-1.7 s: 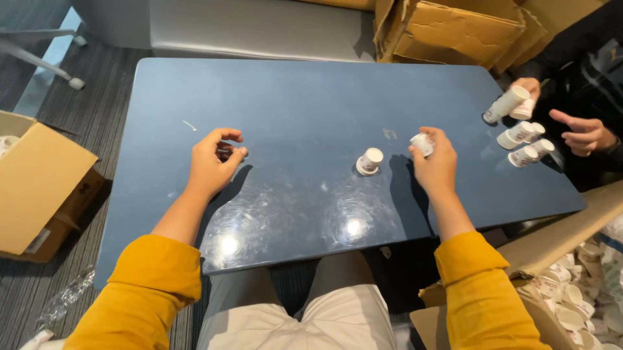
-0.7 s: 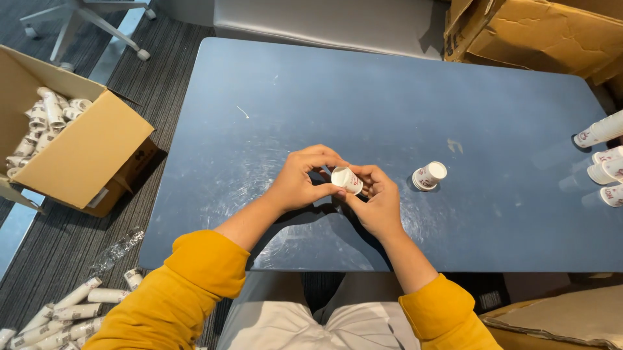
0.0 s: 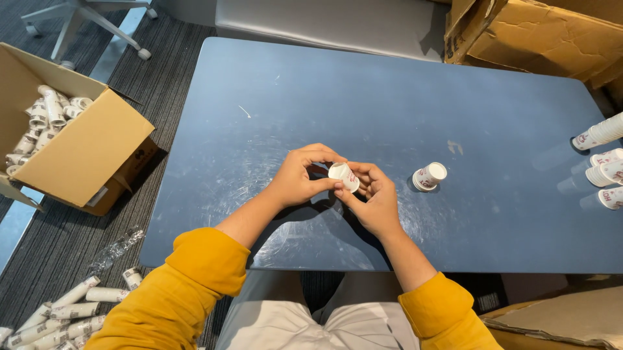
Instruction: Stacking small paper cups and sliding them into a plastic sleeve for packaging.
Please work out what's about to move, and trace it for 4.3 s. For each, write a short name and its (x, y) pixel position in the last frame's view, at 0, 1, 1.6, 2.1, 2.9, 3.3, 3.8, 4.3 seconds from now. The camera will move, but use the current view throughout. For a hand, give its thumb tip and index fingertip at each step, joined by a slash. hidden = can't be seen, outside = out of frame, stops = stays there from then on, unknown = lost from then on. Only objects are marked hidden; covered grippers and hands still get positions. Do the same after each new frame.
small white paper cup: (344, 177) (334, 177) (329, 179) stops
small white paper cup: (430, 176) (430, 176) (430, 176) (430, 176) (445, 175) (461, 176) (398, 174) (343, 162)
left hand: (340, 183)/(345, 162) (331, 178)/(335, 176) (328, 174)/(333, 167) (323, 159)/(325, 151) (431, 198)/(420, 170) (421, 203)/(411, 175) (381, 173)/(389, 156) (333, 160)/(339, 147)
right hand: (339, 187)/(347, 168) (339, 186)/(345, 167) (336, 188)/(341, 177) (438, 173)/(450, 163) (442, 183)/(450, 163) (465, 183)/(474, 162) (399, 182)/(407, 161) (351, 169)/(354, 146)

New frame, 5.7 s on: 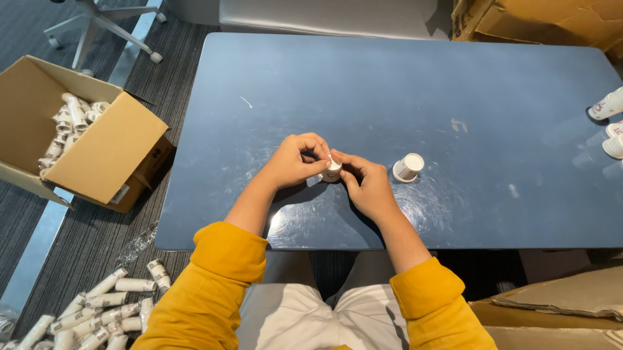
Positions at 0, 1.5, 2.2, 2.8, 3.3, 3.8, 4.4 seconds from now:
small white paper cup: (409, 167) (398, 172) (427, 165) (403, 160) (342, 149) (331, 152) (325, 163)
left hand: (327, 163)/(324, 164) (391, 186)/(387, 161) (390, 181)/(389, 169) (378, 164)/(378, 146) (333, 168)/(326, 151) (327, 158)/(324, 136) (320, 152)/(322, 144)
right hand: (342, 173)/(333, 154) (392, 176)/(407, 158) (430, 165)/(440, 154) (404, 167)/(421, 148) (353, 156)/(359, 133) (338, 164)/(344, 134) (339, 163)/(331, 143)

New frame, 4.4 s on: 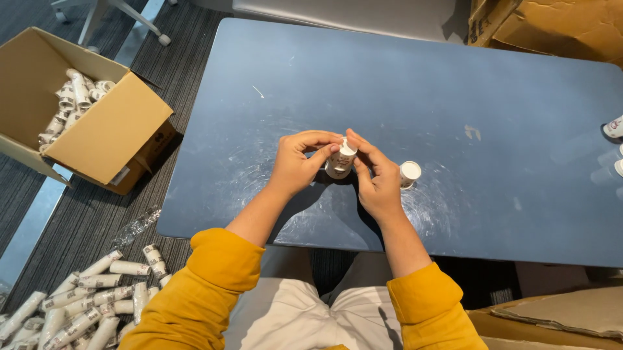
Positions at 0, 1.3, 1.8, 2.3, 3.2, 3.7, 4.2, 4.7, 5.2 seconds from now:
small white paper cup: (342, 157) (342, 163) (337, 177) hidden hidden hidden hidden hidden hidden
small white paper cup: (408, 174) (405, 169) (346, 155) (342, 157) (344, 166) (344, 166) (344, 166) hidden hidden
left hand: (337, 147)/(340, 138) (345, 154)/(337, 148) (338, 149)/(341, 135) (338, 150)/(337, 148) (328, 141)/(326, 137) (407, 237)/(402, 233) outside outside outside
right hand: (356, 159)/(349, 138) (392, 172)/(409, 150) (352, 162)/(357, 138) (347, 165)/(347, 143) (396, 193)/(408, 179) outside unknown

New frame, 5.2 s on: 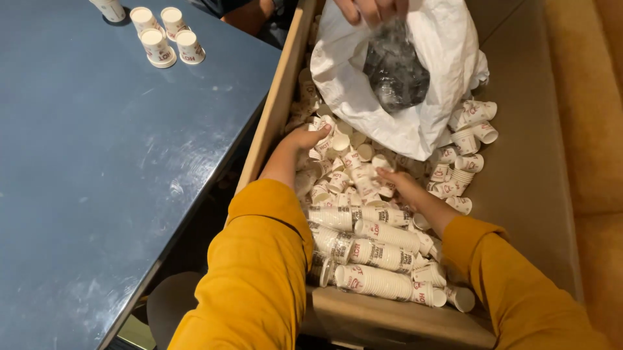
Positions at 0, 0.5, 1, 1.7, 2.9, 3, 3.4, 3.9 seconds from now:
handful of white paper cups: hidden (342, 173) (346, 170) (346, 176) (339, 167) (344, 162) (360, 164) (378, 166)
left hand: (333, 127)/(315, 126) (334, 149)/(316, 155) (339, 152)/(316, 144) (347, 157)/(340, 167) (364, 124)/(359, 141) (364, 122)/(349, 132) (369, 142)/(364, 137) (370, 130)/(371, 135)
right hand: (378, 167)/(379, 173) (364, 173)/(366, 171) (362, 177)/(369, 177) (361, 172)/(350, 180) (357, 140)/(348, 133) (355, 144)/(354, 132) (363, 161)/(361, 138) (381, 160)/(381, 141)

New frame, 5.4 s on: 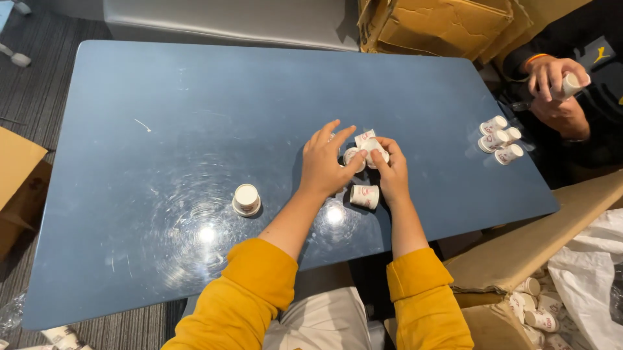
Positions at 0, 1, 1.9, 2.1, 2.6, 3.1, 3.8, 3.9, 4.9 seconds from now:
handful of white paper cups: (366, 154) (369, 155) (354, 142) stops
small white paper cup: (364, 196) (364, 196) (364, 196) (364, 196) (364, 196) (364, 196) (364, 171) (365, 169) (360, 169)
left hand: (360, 151)/(350, 127) (377, 207)/(362, 129) (387, 189)/(372, 131) (382, 198)/(370, 134) (373, 195)/(357, 121) (356, 196)/(351, 130) (351, 185)/(349, 160) (351, 183)/(349, 158) (355, 184)/(354, 156)
right hand: (371, 150)/(372, 140) (393, 139)/(384, 141) (405, 134)/(396, 128) (406, 137)/(398, 130) (412, 149)/(403, 142) (403, 153)/(409, 143) (398, 154)/(393, 161) (383, 159)/(381, 165) (426, 165)/(416, 163)

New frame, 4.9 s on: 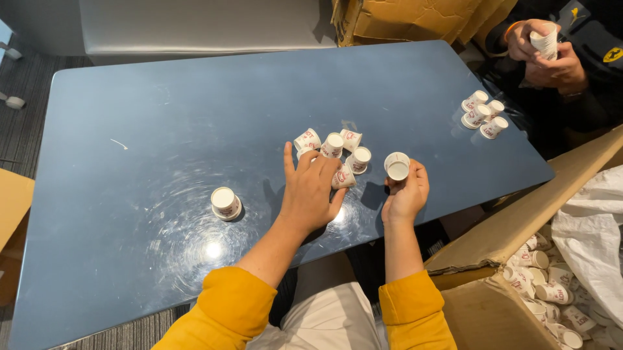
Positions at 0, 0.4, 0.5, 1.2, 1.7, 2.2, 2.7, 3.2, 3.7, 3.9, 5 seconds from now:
small white paper cup: (397, 166) (391, 168) (391, 167) (394, 170) (384, 170) (383, 177) (379, 177) (380, 174) (379, 174) (378, 174) (360, 190)
small white paper cup: (344, 177) (345, 180) (343, 176) hidden hidden (331, 172) stops
small white paper cup: (308, 140) (308, 140) (308, 140) (308, 140) (308, 140) (308, 140) (290, 121) (309, 122) (310, 131) stops
left hand: (345, 191)/(340, 164) (343, 189)/(345, 171) (345, 185)/(348, 169) (350, 180)/(349, 158) (344, 180)/(328, 144) (349, 196)/(309, 140) (340, 170)/(307, 127) (322, 117)/(314, 117) (331, 99)/(323, 95) (317, 99)/(306, 79) (152, 123)/(167, 132)
right hand: (415, 164)/(405, 162) (410, 163)/(402, 160) (409, 163)/(403, 160) (410, 163)/(406, 162) (402, 163)/(398, 163) (397, 172)/(394, 170) (398, 169)/(390, 169) (399, 166)/(392, 165) (397, 164)/(390, 164) (394, 164)/(389, 164) (371, 175)/(366, 175)

